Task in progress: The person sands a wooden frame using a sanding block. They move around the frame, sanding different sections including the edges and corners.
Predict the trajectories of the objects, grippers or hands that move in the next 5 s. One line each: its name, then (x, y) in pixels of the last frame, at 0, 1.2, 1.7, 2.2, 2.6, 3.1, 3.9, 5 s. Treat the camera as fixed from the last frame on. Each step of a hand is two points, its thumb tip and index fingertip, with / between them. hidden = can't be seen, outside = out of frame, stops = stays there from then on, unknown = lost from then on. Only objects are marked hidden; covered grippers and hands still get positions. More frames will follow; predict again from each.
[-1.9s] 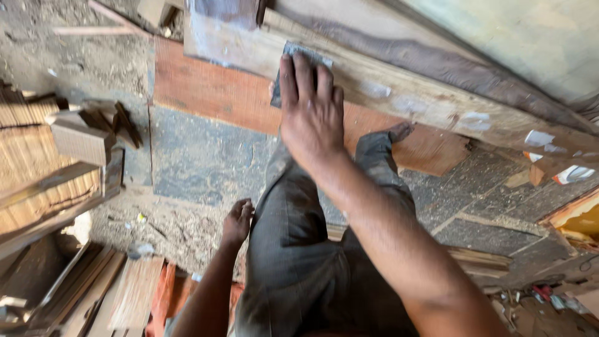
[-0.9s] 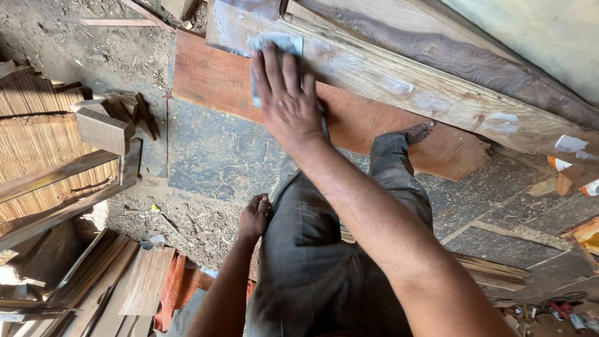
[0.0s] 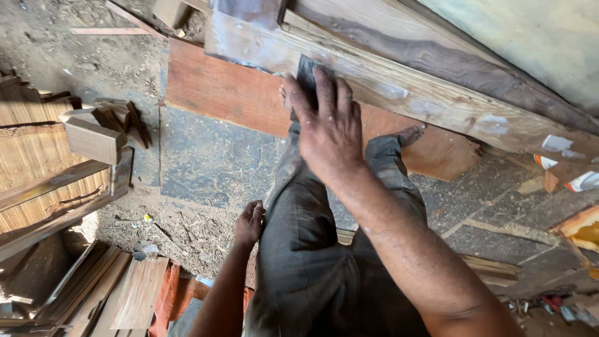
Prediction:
small grey sanding block with a white edge: (308, 80) (222, 19) (326, 9) (304, 27) (306, 38) (412, 118) (387, 106) (532, 186)
left hand: (259, 205)/(260, 205) (259, 205)/(260, 205) (261, 209)/(261, 208) (262, 209)/(263, 208) (261, 208)/(263, 208) (262, 206)/(263, 206) (266, 198)/(265, 197) (336, 164)/(332, 157)
right hand: (305, 119)/(288, 86) (248, 34)/(229, 2) (339, 29)/outside (325, 50)/(300, 11) (324, 53)/(300, 24) (407, 147)/(407, 116) (374, 128)/(373, 91) (524, 196)/(538, 175)

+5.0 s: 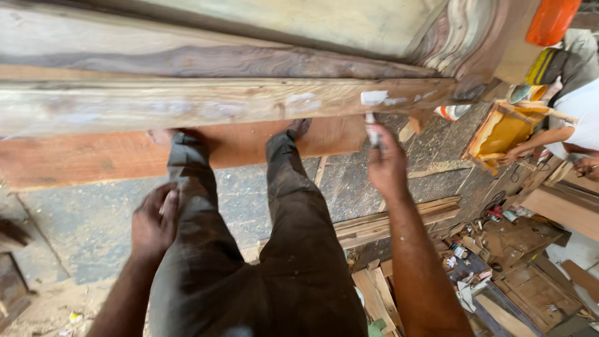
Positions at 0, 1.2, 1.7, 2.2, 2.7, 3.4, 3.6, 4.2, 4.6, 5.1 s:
small grey sanding block with a white edge: (373, 131) (523, 71) (502, 89) (465, 45) outside outside outside outside outside outside
wooden frame with a curved end and putty patches: (220, 103) (220, 103) (312, 95) (309, 101) (292, 93) (277, 106) (289, 106) (272, 104) (259, 107) (257, 119)
left hand: (176, 194)/(177, 186) (362, 53)/(337, 9) (380, 101)/(381, 67) (358, 34)/outside outside outside outside outside outside outside
right hand: (372, 142)/(371, 120) (538, 81)/(535, 63) (517, 94)/(519, 78) (463, 56)/(475, 37) outside outside outside outside outside outside

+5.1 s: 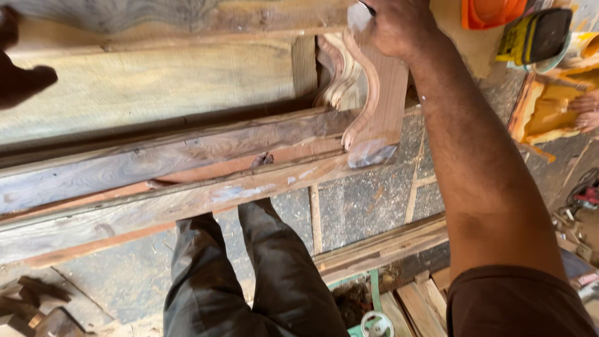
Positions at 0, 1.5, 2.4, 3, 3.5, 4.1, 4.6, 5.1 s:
small grey sanding block with a white edge: (361, 14) (299, 234) (257, 197) (235, 202) (192, 240) (145, 209) (134, 218) (120, 180)
wooden frame with a curved end and putty patches: (187, 202) (188, 170) stops
left hand: (73, 73)/(27, 28) (143, 174)/(128, 154) (142, 235)/(147, 215) (148, 227)/(152, 212) (140, 233)/(141, 217) (116, 243)/(119, 227) (110, 243)/(113, 225) (118, 245)/(121, 229)
right hand: (378, 30)/(360, 6) (300, 251)/(292, 238) (261, 220)/(248, 202) (233, 229)/(217, 206) (197, 250)/(180, 223) (147, 244)/(121, 214) (138, 242)/(118, 219) (153, 183)/(121, 192)

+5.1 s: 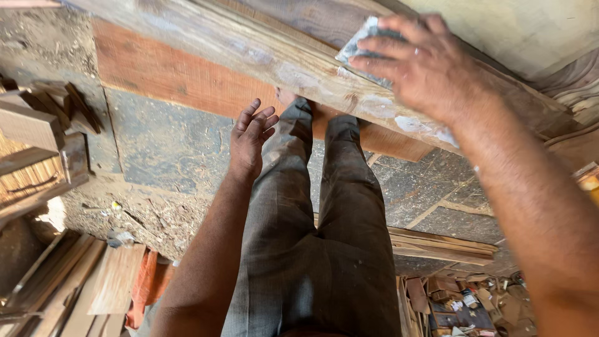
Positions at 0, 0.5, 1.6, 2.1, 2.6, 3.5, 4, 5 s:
small grey sanding block with a white edge: (369, 51) (375, 48) (382, 87) (356, 159) (264, 156) (303, 167) (311, 170) (387, 182)
left hand: (261, 116)/(259, 102) (252, 136)/(249, 122) (271, 145)/(267, 131) (365, 193)/(367, 182) (274, 179)/(279, 181) (300, 193)/(301, 187) (307, 196)/(308, 190) (377, 214)/(381, 209)
right hand: (399, 75)/(359, 64) (404, 67)/(368, 67) (385, 105)/(376, 79) (373, 160)/(365, 146) (361, 116)/(388, 78) (437, 163)/(463, 139) (435, 139)/(453, 108) (416, 225)/(413, 185)

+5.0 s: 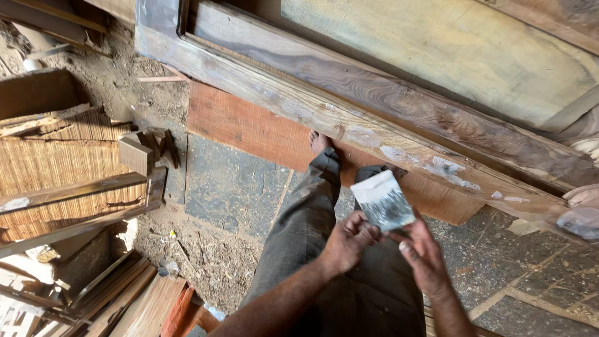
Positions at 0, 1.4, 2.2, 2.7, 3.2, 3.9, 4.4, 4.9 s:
small grey sanding block with a white edge: (384, 201) (323, 72) outside outside (326, 120) (457, 240) (526, 236) (526, 253)
wooden frame with a curved end and putty patches: (337, 124) (337, 124) (337, 124) (337, 124) (337, 124) (337, 124) (349, 117) (345, 119)
left hand: (373, 231)/(378, 227) (336, 210)/(342, 206) (317, 214)/(319, 208) (311, 207)/(315, 201) (315, 211)/(316, 205) (398, 168)/(402, 145) (386, 149)/(410, 110) (380, 147)/(409, 108)
right hand: (404, 242)/(410, 209) (330, 77)/(327, 60) outside outside (331, 126)/(335, 112) (462, 244)/(533, 218) (521, 240)/(590, 221) (526, 245)/(558, 225)

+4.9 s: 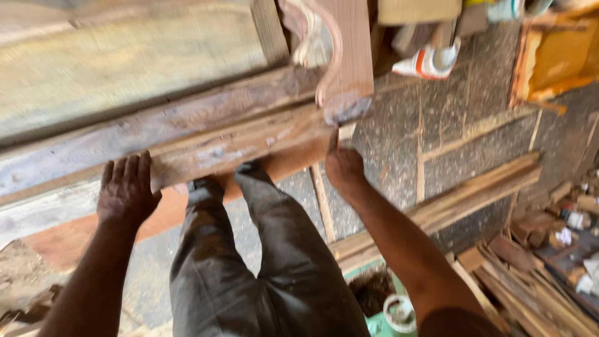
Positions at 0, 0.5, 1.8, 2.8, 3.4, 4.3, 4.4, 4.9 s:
small grey sanding block with a white edge: (327, 169) (331, 185) (323, 124) (264, 187) (242, 224) (283, 185) (298, 160) (354, 79)
wooden frame with a curved end and putty patches: (154, 173) (152, 168) outside (63, 35) (108, 40) (192, 136) stops
left hand: (160, 189)/(145, 147) (165, 178)/(145, 142) (15, 48)/outside (47, 98)/(39, 10) (19, 83)/(7, 63) (107, 61)/(99, 45) (140, 82)/(129, 71) (203, 91)/(177, 77)
right hand: (336, 156)/(340, 126) (343, 190)/(336, 173) (334, 134)/(334, 95) (276, 191)/(272, 177) (250, 222)/(248, 205) (292, 192)/(294, 176) (305, 174)/(308, 161) (355, 100)/(348, 78)

